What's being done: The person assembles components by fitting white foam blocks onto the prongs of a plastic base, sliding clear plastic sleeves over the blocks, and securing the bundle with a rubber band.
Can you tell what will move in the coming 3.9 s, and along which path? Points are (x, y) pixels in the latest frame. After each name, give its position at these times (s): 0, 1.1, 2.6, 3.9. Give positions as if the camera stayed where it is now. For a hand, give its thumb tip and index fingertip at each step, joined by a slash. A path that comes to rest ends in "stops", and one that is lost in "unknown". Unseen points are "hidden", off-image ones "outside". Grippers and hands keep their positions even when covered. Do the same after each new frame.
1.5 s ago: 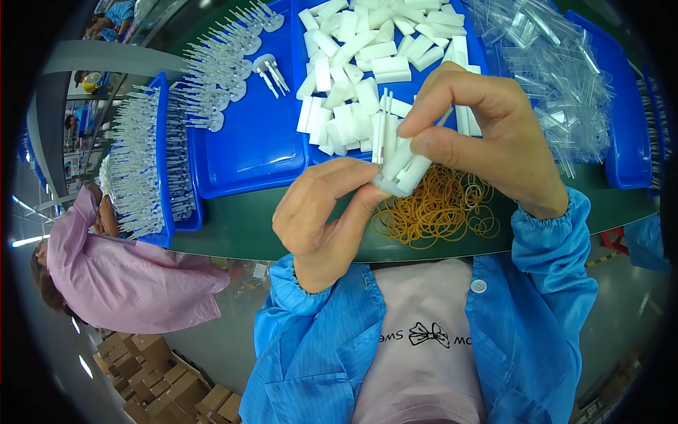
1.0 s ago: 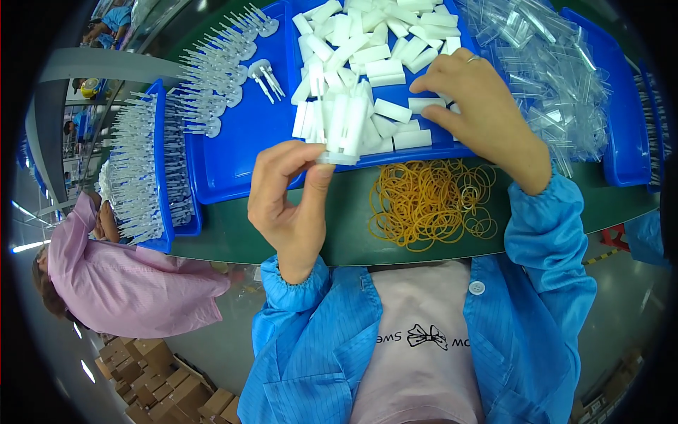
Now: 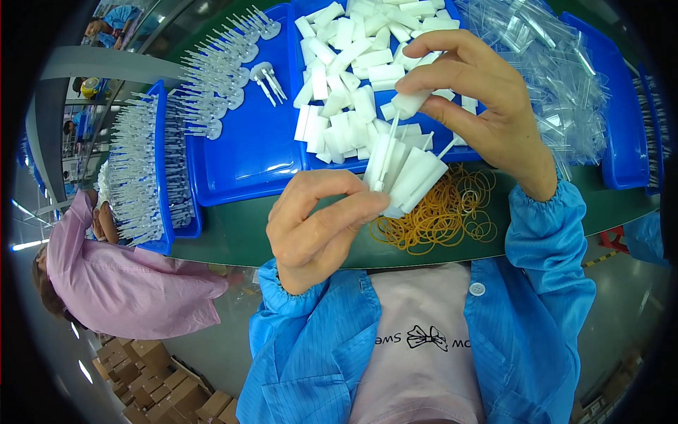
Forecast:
pronged plastic base with foam blocks: (400, 182) (422, 181) (384, 159) (373, 160)
white foam block: (411, 101) (432, 158) hidden hidden
left hand: (370, 216)/(378, 192) (389, 219)/(416, 205) (384, 203)/(330, 182) (381, 179)/(304, 94)
right hand: (429, 100)/(413, 90) (436, 140)/(442, 142) (415, 209)/(400, 114) (418, 180)/(378, 128)

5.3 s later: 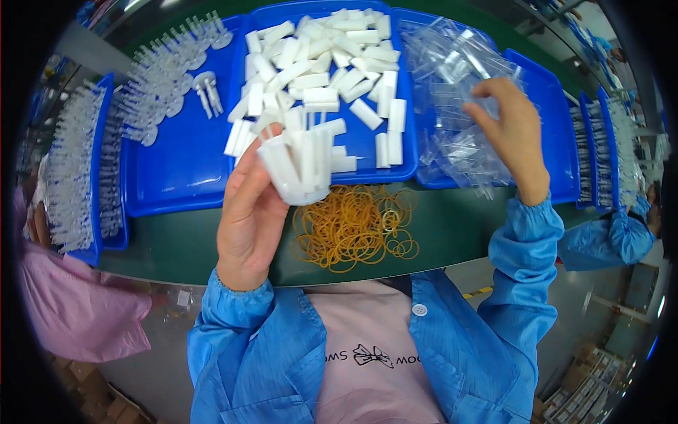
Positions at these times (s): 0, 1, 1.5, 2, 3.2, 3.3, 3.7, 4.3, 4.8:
pronged plastic base with foam blocks: (300, 170) (344, 217) (353, 205) (360, 207) (369, 214) (366, 212) (365, 200) (372, 182) (370, 188)
clear plastic sleeve: hidden (368, 186) (382, 175) (380, 178) (395, 198) (395, 193) (396, 178) (398, 163) (404, 169)
left hand: (265, 160)/(276, 125) (338, 226)/(306, 159) (345, 215)/(317, 148) (344, 205)/(332, 143) (362, 207)/(350, 115) (362, 206)/(349, 114) (363, 205)/(328, 110) (363, 193)/(363, 156) (354, 185)/(360, 161)
right hand: (474, 108)/(483, 96) (416, 166)/(374, 129) (415, 168)/(393, 130) (405, 179)/(395, 141) (423, 190)/(417, 171) (418, 185)/(413, 159) (426, 168)/(435, 124) (442, 149)/(456, 100) (431, 161)/(449, 121)

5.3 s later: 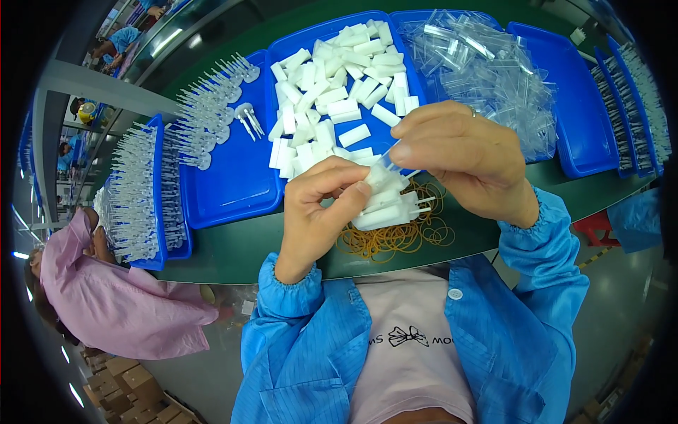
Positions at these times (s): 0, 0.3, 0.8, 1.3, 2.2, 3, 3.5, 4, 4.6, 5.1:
pronged plastic base with foam blocks: (381, 201) (384, 200) (381, 181) (377, 167) (388, 175) (374, 158) (378, 153) (374, 156) (374, 167) (353, 172)
clear plastic sleeve: (388, 169) (394, 157) (416, 145) (423, 149) (408, 181) (371, 144) (380, 137) (367, 137) hidden hidden
left hand: (366, 190)/(370, 173) (367, 193)/(368, 173) (373, 197)/(352, 146) (365, 190)/(348, 150) (382, 207)/(360, 165) (330, 167)/(353, 142) (335, 158)/(360, 138) (364, 183)/(331, 127) (384, 193)/(364, 157) (334, 185)/(331, 157)
right hand: (418, 160)/(401, 153) (420, 171)/(404, 114) (436, 138)/(430, 118) (440, 146)/(436, 126) (429, 173)/(427, 156) (412, 218)/(412, 133) (402, 181)/(398, 156) (426, 161)/(432, 102) (406, 156)/(409, 151) (479, 86)/(479, 79)

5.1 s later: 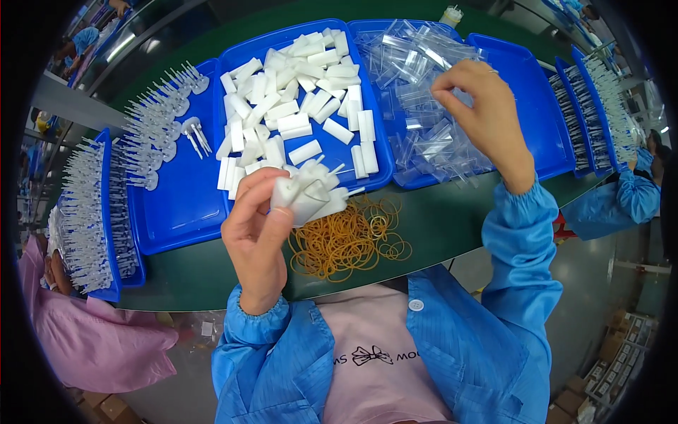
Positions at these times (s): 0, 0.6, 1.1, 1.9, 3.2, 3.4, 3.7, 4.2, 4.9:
pronged plastic base with foam blocks: (307, 195) (299, 197) (324, 207) (324, 209) (361, 201) (367, 211) (365, 213) (373, 223) (384, 232)
clear plastic sleeve: hidden hidden (400, 169) (378, 194) (379, 215) (381, 222) (378, 232) (393, 242) hidden
left hand: (288, 210)/(283, 179) (266, 199)/(271, 169) (331, 224)/(317, 193) (334, 227)/(326, 202) (339, 230)/(320, 189) (348, 242)/(327, 197) (348, 247)/(322, 196) (361, 275)/(324, 214) (364, 283)/(316, 243)
right hand: (437, 100)/(438, 93) (439, 98)/(438, 90) (405, 163)/(410, 127) (381, 200)/(396, 164) (406, 219)/(409, 188) (405, 230)/(407, 196) (407, 230)/(413, 172) (418, 252)/(419, 208) (414, 285)/(426, 202)

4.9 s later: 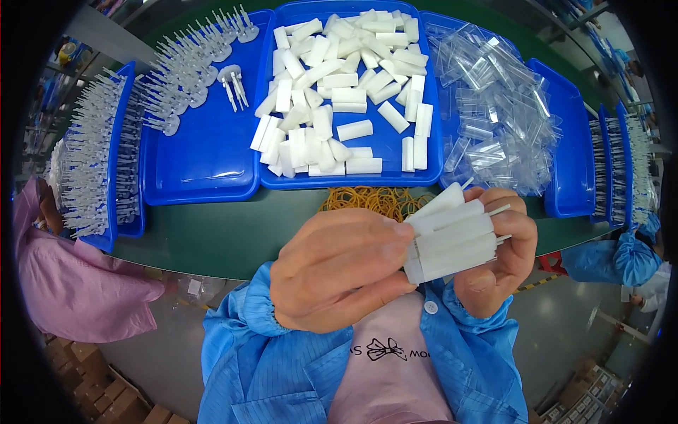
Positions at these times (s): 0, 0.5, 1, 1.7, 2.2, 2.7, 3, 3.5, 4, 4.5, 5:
pronged plastic base with foam blocks: (447, 238) (453, 233) (447, 241) (434, 234) (417, 213) (411, 210) (417, 198) (418, 233) (426, 239) (415, 237) (391, 206)
left hand: (404, 284)/(397, 241) (409, 275)/(418, 265) (411, 282)/(425, 293) (411, 274)/(420, 278) (397, 237)/(400, 205) (397, 227)/(392, 196) (404, 233)/(400, 198) (401, 250)/(404, 217) (405, 236)/(412, 218) (397, 246)/(402, 217) (367, 223)/(368, 197)
right hand: (462, 297)/(488, 217) (463, 283)/(506, 221) (461, 273)/(518, 193) (446, 269)/(527, 203) (435, 239)/(490, 196) (424, 240)/(481, 188) (430, 231)/(494, 174) (402, 251)/(466, 181) (412, 240)/(456, 196) (419, 237)/(442, 197) (515, 164)/(531, 146)

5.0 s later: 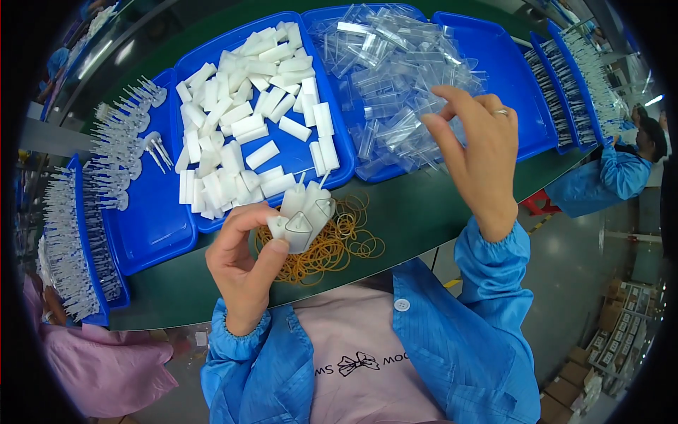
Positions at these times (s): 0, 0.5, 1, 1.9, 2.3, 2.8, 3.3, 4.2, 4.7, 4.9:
pronged plastic base with foam blocks: (301, 219) (288, 211) (291, 205) (295, 218) (292, 215) (300, 206) (316, 201) (294, 200) (289, 193) (285, 195)
clear plastic sleeve: hidden hidden (361, 202) (329, 208) (328, 202) (357, 187) (339, 215) (313, 215) (309, 211) (308, 211)
left hand: (283, 243)/(275, 219) (278, 238)/(268, 213) (291, 235)/(281, 209) (290, 242)/(286, 218) (296, 235)/(288, 223) (291, 238)/(244, 183) (308, 246)/(274, 199) (287, 241)/(256, 198) (278, 236)/(238, 185) (279, 237)/(242, 190)
right hand: (427, 127)/(438, 101) (416, 122)/(432, 111) (390, 184)/(371, 158) (346, 204)/(344, 178) (341, 202)/(336, 177) (364, 186)/(358, 161) (387, 199)/(390, 169) (364, 186)/(365, 162) (375, 110)/(363, 97) (380, 105)/(365, 71)

